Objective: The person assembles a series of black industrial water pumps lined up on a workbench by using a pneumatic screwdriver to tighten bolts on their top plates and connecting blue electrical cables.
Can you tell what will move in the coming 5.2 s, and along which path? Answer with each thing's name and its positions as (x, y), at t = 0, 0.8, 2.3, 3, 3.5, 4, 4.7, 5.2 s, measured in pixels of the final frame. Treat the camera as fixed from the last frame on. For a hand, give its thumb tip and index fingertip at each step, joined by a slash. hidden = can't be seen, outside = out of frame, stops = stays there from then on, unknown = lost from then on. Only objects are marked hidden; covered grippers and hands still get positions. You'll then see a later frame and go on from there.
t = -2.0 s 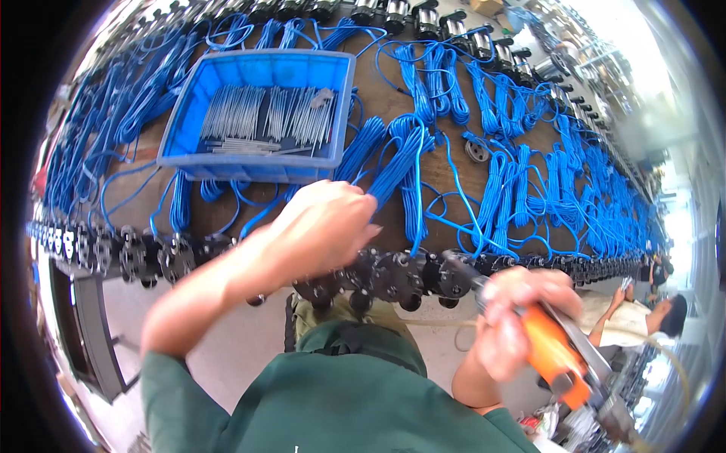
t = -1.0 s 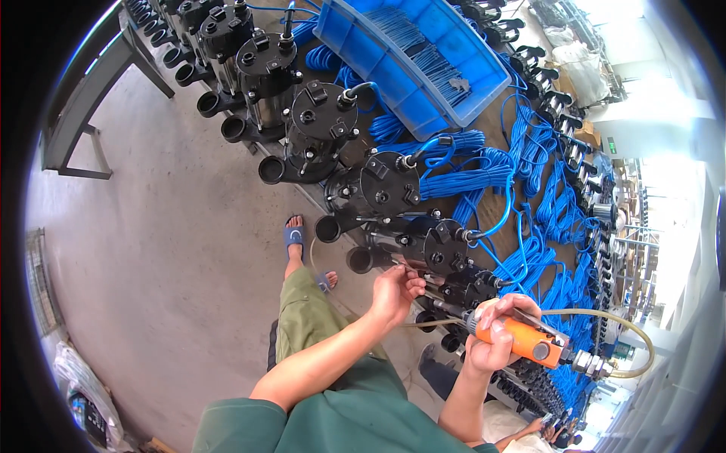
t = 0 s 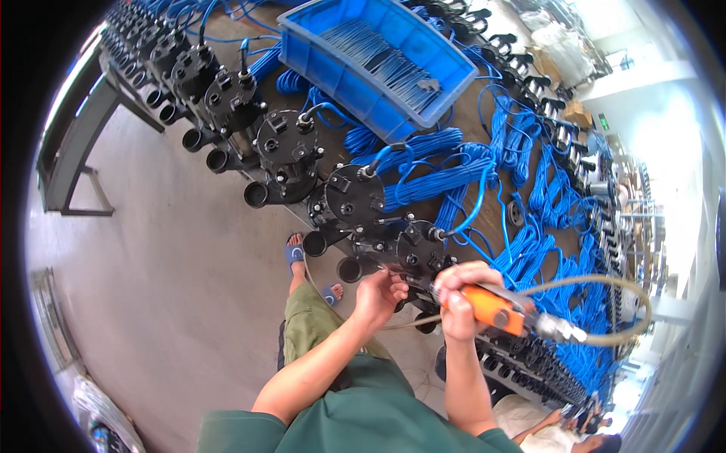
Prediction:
orange pneumatic screwdriver with air hose: (481, 305) (524, 260) (486, 238) (581, 383) (543, 368) (475, 288) (586, 381) (555, 361)
left hand: (383, 269)/(393, 270) (389, 275)/(378, 212) (385, 259)/(368, 233) (385, 256)/(364, 227) (390, 276)/(391, 270) (388, 272)/(391, 266) (503, 227)/(499, 221) (409, 254)/(417, 267)
right hand: (466, 289)/(474, 274) (488, 238)/(509, 206) (465, 234)/(474, 222) (562, 361)/(599, 336) (527, 357)/(547, 335) (452, 283)/(460, 272) (582, 366)/(596, 356) (542, 344)/(555, 342)

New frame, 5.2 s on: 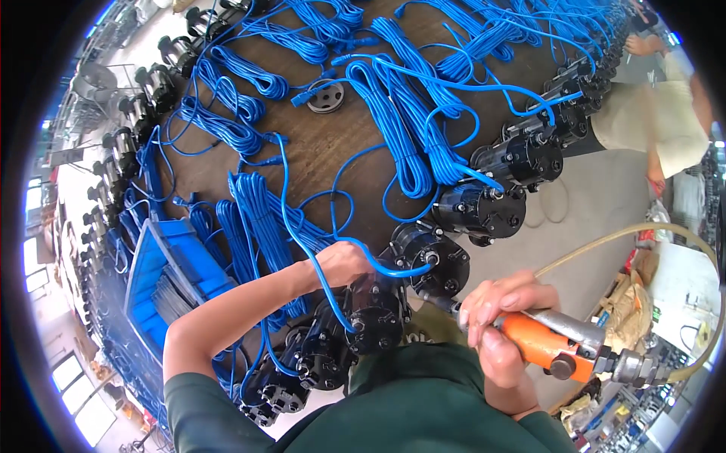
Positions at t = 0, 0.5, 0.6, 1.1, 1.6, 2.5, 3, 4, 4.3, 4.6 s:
orange pneumatic screwdriver with air hose: (531, 337) (412, 332) (404, 332) (408, 392) (342, 382) (518, 408) (460, 370) (423, 362) (377, 365) (329, 356)
left hand: (356, 275)/(373, 268) (377, 280)/(374, 271) (380, 277)/(382, 269) (355, 290)/(355, 287) (357, 288)/(357, 283) (422, 318)/(428, 311) (406, 280)/(405, 276) (405, 286)/(345, 321) (402, 283)/(350, 300) (412, 282)/(350, 285)
right hand: (485, 332)/(511, 300) (374, 321)/(380, 300) (366, 316)/(373, 292) (380, 368)/(382, 343) (321, 363)/(310, 354) (487, 399)/(491, 394) (451, 365)/(418, 359) (401, 367)/(372, 362) (364, 368)/(345, 375) (316, 357)/(286, 350)

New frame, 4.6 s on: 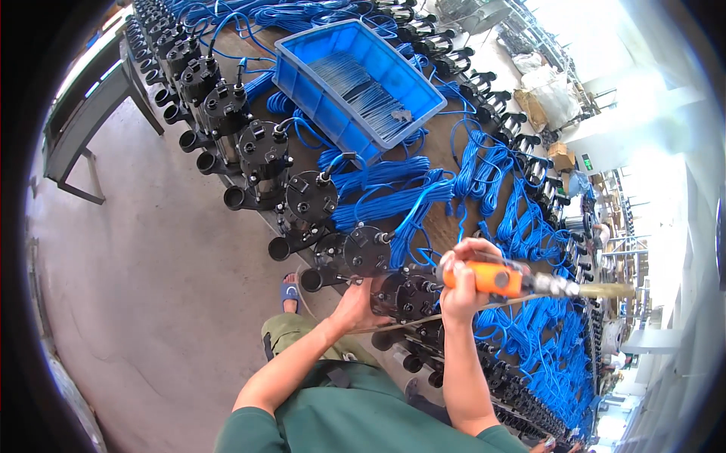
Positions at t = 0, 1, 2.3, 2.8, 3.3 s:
orange pneumatic screwdriver with air hose: (479, 276) (474, 292) (557, 414) (516, 393) (501, 355)
left hand: (386, 320)/(379, 269) (379, 321)/(385, 307) (488, 271)/(490, 268) (413, 308)/(417, 317) (410, 316)/(411, 316)
right hand: (459, 264)/(470, 245) (461, 284)/(474, 266) (546, 399)/(565, 393) (505, 378)/(518, 375) (494, 336)/(500, 335)

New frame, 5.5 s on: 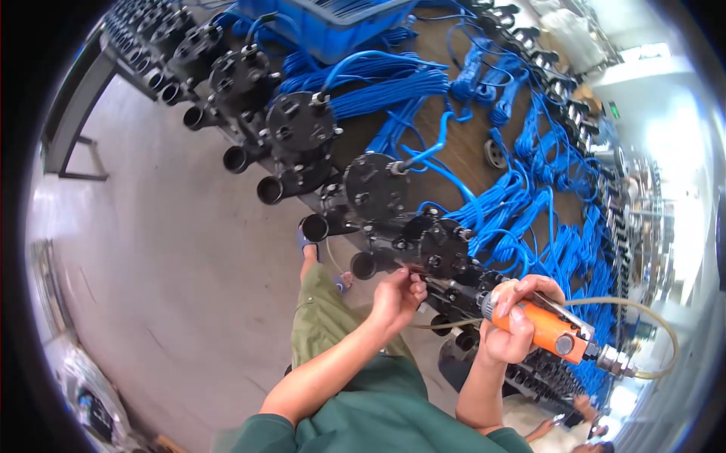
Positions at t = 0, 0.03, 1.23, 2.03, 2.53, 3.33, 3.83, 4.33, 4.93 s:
orange pneumatic screwdriver with air hose: (535, 324) (535, 323) (503, 307) (503, 207) (574, 280) (517, 230) (498, 287) (589, 375) (513, 314)
left hand: (403, 268)/(411, 270) (404, 268)/(413, 270) (408, 270)/(378, 215) (404, 275)/(388, 224) (388, 261)/(376, 218) (401, 256)/(379, 235) (401, 257)/(380, 226) (414, 281)/(410, 263) (406, 274)/(407, 268)
right hand: (516, 311)/(545, 278) (515, 311)/(544, 277) (469, 294)/(483, 262) (466, 193)/(479, 172) (554, 251)/(575, 232) (492, 226)/(500, 215) (467, 277)/(479, 264) (573, 354)/(605, 325) (482, 301)/(499, 287)

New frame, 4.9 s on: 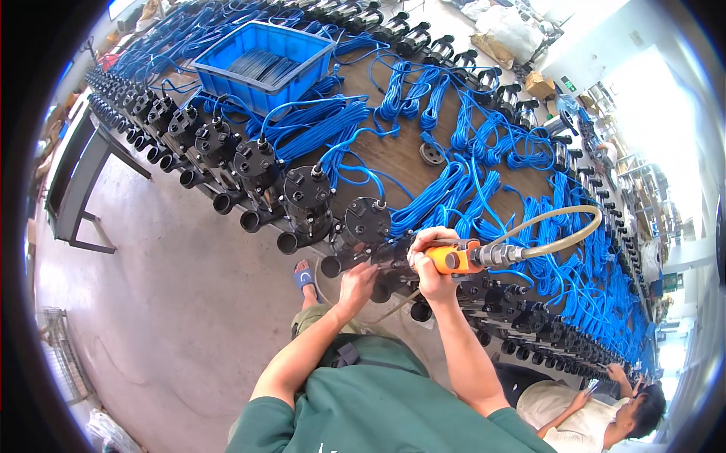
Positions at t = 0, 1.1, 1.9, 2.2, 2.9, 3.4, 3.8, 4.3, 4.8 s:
orange pneumatic screwdriver with air hose: (447, 258) (535, 310) (495, 248) (492, 245) (492, 248) (497, 245) stops
left hand: (377, 272)/(377, 266) (403, 249)/(411, 263) (407, 258)/(409, 257) stops
right hand: (414, 253)/(423, 236) (511, 295)/(532, 291) (480, 240)/(497, 236) (476, 236)/(490, 231) (475, 238)/(493, 228) (480, 237)/(499, 230) (478, 233)/(496, 225) stops

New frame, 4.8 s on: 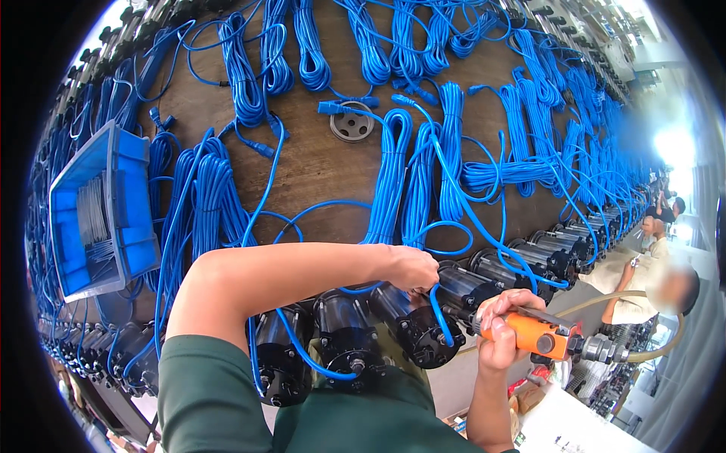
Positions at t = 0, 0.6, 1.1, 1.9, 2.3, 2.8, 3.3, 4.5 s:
orange pneumatic screwdriver with air hose: (524, 332) (513, 346) (500, 414) (572, 444) (551, 405) (515, 368) (526, 382) (458, 375)
left hand: (411, 293)/(413, 291) (371, 292)/(376, 287) (377, 296)/(374, 292) (429, 254)/(410, 247) (413, 322)/(427, 318) (418, 296)/(423, 296) (433, 310)/(376, 299) (432, 305)/(385, 294)
right hand: (498, 322)/(516, 294) (489, 328)/(504, 311) (464, 400)/(490, 384) (545, 433)/(583, 427) (530, 403)/(545, 389) (483, 363)/(490, 357) (493, 381)/(494, 367) (426, 378)/(422, 377)

